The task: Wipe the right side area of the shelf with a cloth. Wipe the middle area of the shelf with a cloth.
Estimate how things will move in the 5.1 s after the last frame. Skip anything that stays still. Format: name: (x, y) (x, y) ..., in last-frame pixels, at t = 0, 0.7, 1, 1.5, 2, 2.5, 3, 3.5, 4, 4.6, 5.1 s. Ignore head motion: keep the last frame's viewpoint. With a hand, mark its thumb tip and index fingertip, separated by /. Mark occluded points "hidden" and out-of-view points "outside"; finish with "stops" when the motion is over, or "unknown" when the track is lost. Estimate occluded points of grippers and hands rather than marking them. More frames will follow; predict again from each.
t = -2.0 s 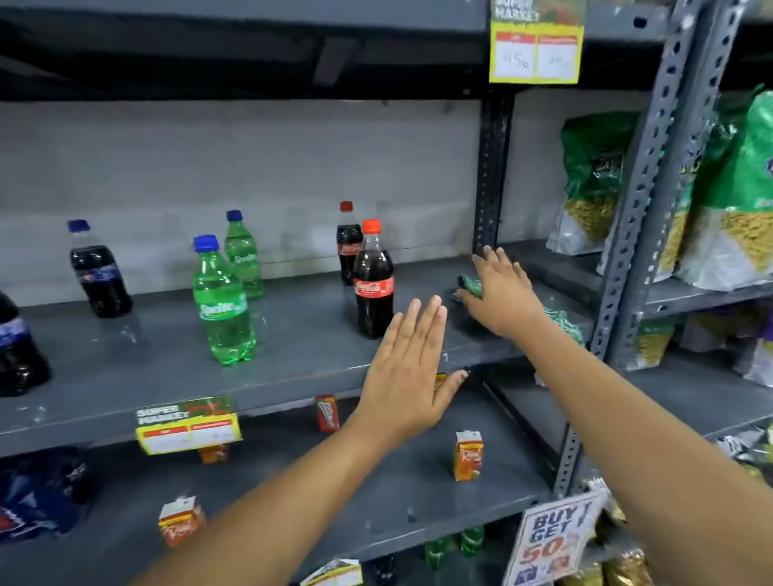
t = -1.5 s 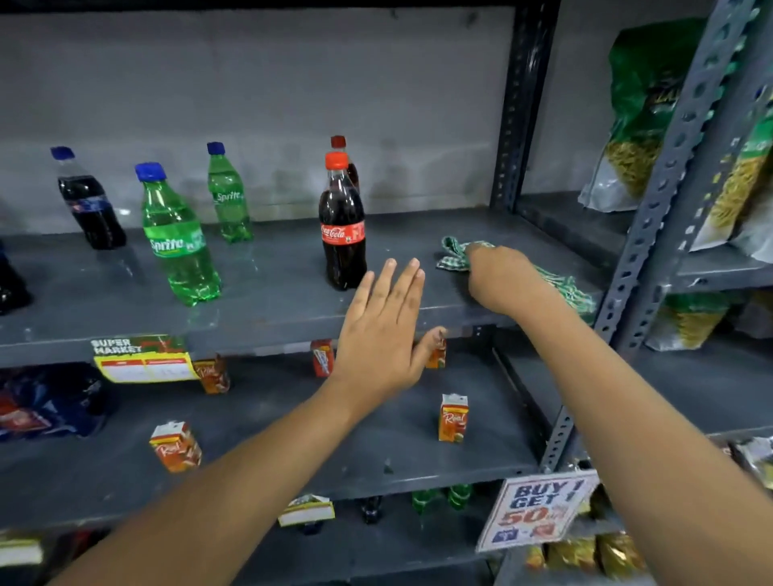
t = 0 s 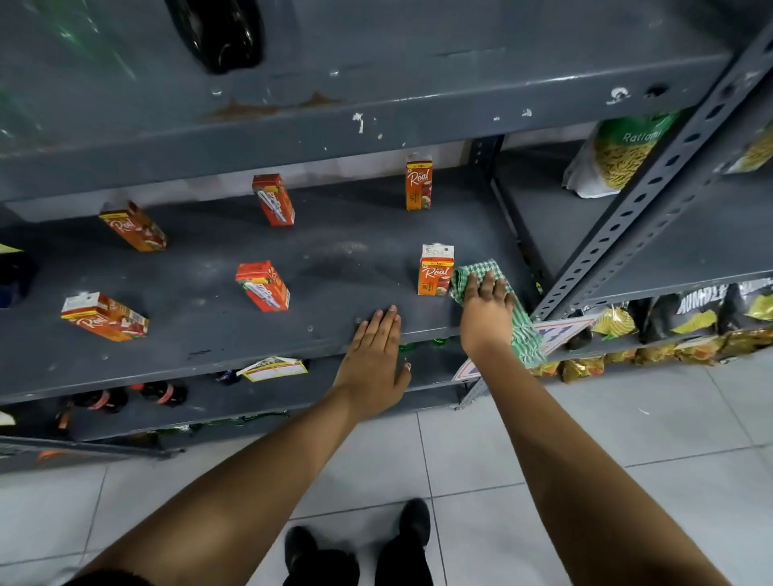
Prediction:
green checkered cloth: (498, 302) (399, 324) (397, 332) (364, 291) (317, 349) (211, 365) (236, 352) (196, 361) (176, 322) (118, 389) (31, 339)
left hand: (407, 361)/(396, 314) (353, 380)/(336, 336) (319, 385)/(303, 343) (282, 390)/(264, 345) (258, 399)/(249, 351) (178, 416)/(180, 383) (162, 411)/(145, 364) (153, 411)/(143, 368) (98, 415)/(87, 371) (32, 430)/(42, 388) outside
right hand: (481, 312)/(478, 272) (421, 342)/(400, 296) (379, 344)/(375, 300) (368, 319)/(372, 284) (296, 359)/(304, 316) (189, 375)/(199, 333) (217, 361)/(232, 317) (173, 370)/(179, 329) (179, 344)/(190, 312) (104, 398)/(109, 354) (32, 360)/(46, 323)

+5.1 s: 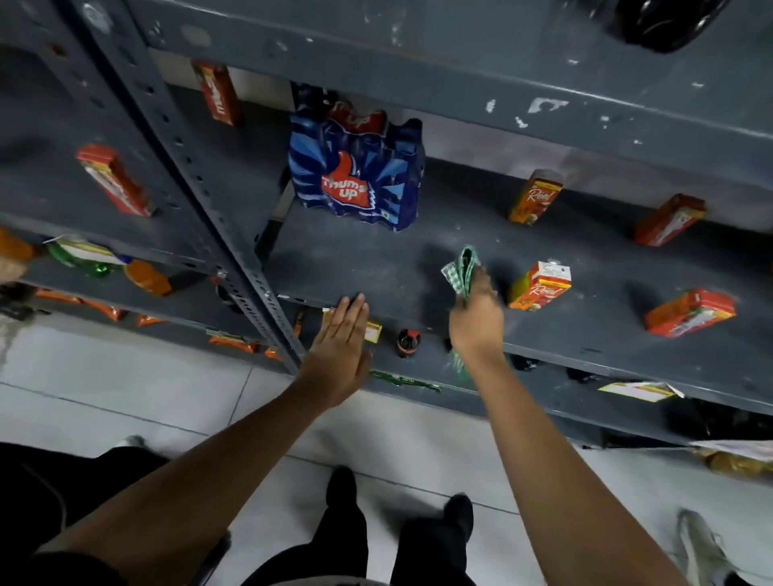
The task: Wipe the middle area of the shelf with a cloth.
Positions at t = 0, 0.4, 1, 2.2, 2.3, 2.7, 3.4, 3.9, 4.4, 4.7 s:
green checkered cloth: (463, 280) (408, 286) (362, 244) (330, 243) (328, 232) (325, 251) (364, 258) (351, 281) (411, 288) (434, 258)
left hand: (369, 348)/(361, 305) (352, 346)/(333, 301) (356, 339)/(337, 290) (366, 334)/(333, 283) (367, 333)/(334, 284) (379, 340)/(346, 297) (365, 350)/(345, 299) (305, 335)/(276, 291) (345, 336)/(321, 293) (368, 306)/(348, 262)
right hand: (466, 303)/(476, 269) (383, 288)/(390, 248) (340, 264)/(318, 237) (332, 258)/(280, 244) (329, 247)/(279, 227) (322, 270)/(281, 254) (371, 279)/(328, 268) (345, 303)/(298, 280) (399, 311)/(365, 279) (444, 266)/(426, 251)

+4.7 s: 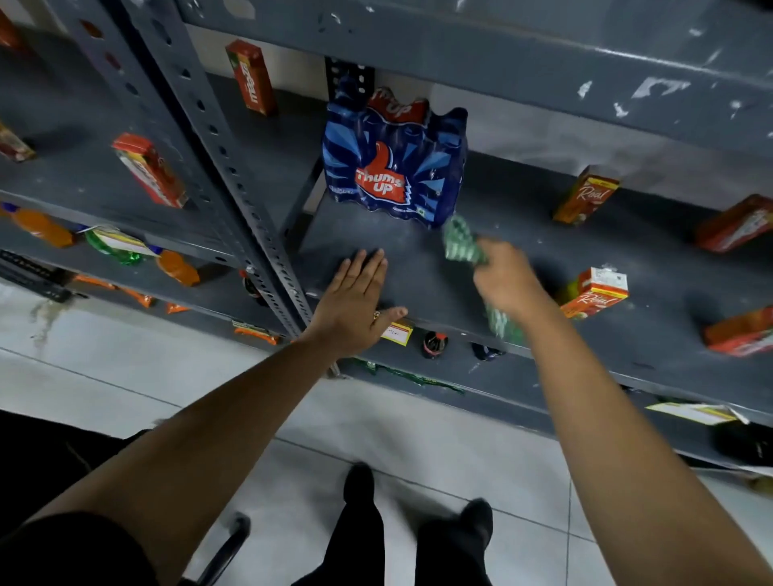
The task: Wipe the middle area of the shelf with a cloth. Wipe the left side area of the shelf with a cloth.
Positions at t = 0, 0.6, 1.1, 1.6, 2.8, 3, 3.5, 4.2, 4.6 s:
green checkered cloth: (473, 260) (512, 229) (482, 309) (523, 325) (597, 248) (633, 279) (685, 254) (636, 295) (669, 302)
left hand: (401, 308)/(381, 260) (399, 296)/(383, 253) (394, 293)/(383, 251) (400, 291)/(388, 250) (527, 309)/(497, 264) (525, 308)/(499, 263) (526, 308)/(500, 263) (539, 317)/(500, 264) (589, 324)/(587, 277)
right hand: (485, 268)/(466, 252) (494, 237)/(479, 206) (467, 333)/(435, 292) (506, 339)/(471, 295) (604, 273)/(567, 260) (637, 302)/(592, 278) (704, 229)/(699, 228) (624, 310)/(606, 277) (670, 297)/(656, 286)

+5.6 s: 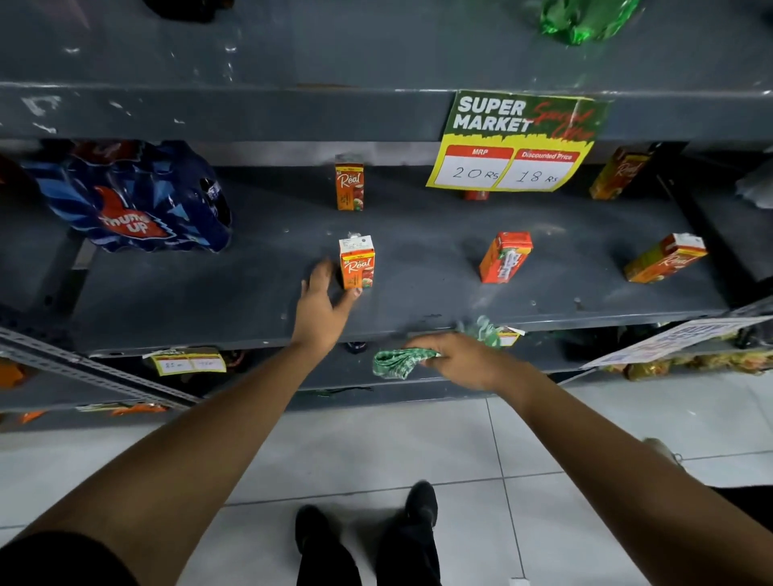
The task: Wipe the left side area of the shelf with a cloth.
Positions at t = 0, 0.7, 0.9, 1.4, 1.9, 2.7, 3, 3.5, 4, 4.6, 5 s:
green checkered cloth: (417, 356) (439, 343) (495, 319) (509, 322) (546, 212) (530, 232) (550, 201) (539, 213) (584, 254) (561, 283) (564, 233)
left hand: (357, 290)/(334, 263) (371, 333)/(338, 304) (411, 338)/(391, 303) (441, 304)/(425, 276) (464, 289)/(431, 254) stops
right hand: (422, 361)/(401, 344) (453, 353)/(424, 328) (499, 333)/(462, 301) (517, 336)/(476, 313) (569, 219)/(547, 204) (547, 251)/(518, 255) (567, 198)/(549, 188) (536, 233)/(518, 214) (580, 251)/(561, 241) (580, 287)/(555, 272) (592, 237)/(570, 231)

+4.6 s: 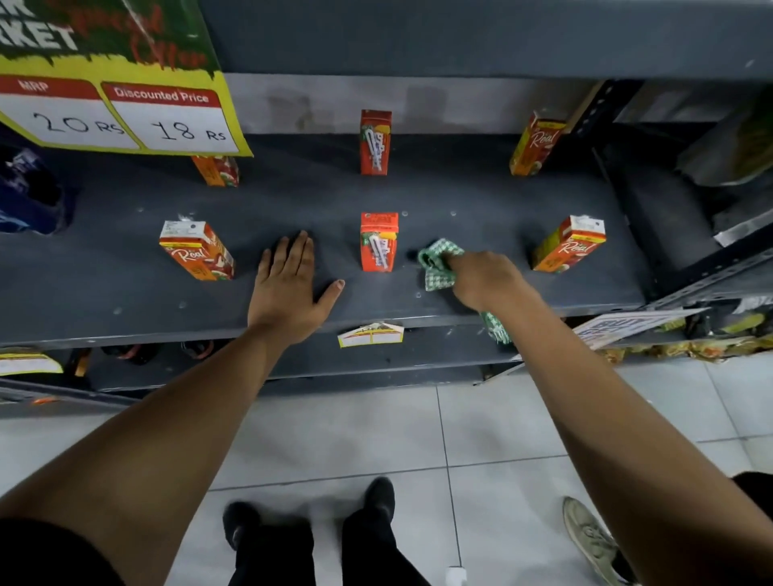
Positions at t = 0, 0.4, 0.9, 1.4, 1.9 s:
green checkered cloth: (449, 271) (452, 212) (458, 293) (474, 294) (448, 344)
right hand: (465, 277)/(447, 258) (478, 218)/(461, 211) (473, 304)/(422, 276) (516, 302)/(463, 268) (455, 355)/(406, 335)

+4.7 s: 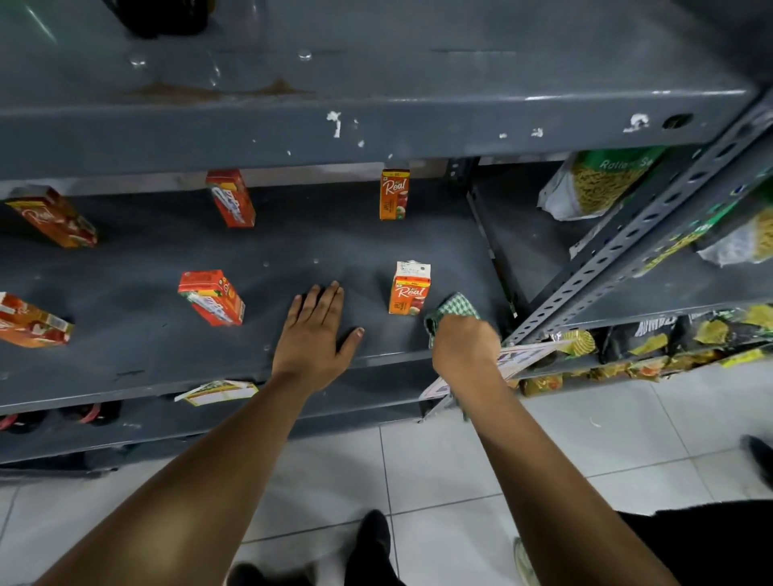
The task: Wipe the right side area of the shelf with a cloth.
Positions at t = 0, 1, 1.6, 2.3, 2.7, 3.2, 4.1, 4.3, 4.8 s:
green checkered cloth: (452, 317) (354, 324) (398, 369) (473, 334) (429, 373) (260, 386) outside outside (244, 386)
left hand: (358, 327)/(338, 287) (307, 323)/(296, 284) (324, 333)/(316, 303) (416, 313)/(402, 285) (331, 388)/(314, 346) (177, 431)/(157, 388) outside outside (121, 203)/outside
right hand: (452, 345)/(455, 335) (338, 340)/(332, 295) (404, 388)/(370, 348) (461, 352)/(456, 303) (404, 377)/(405, 342) (227, 398)/(217, 354) outside (32, 475)/outside (286, 445)/(237, 356)

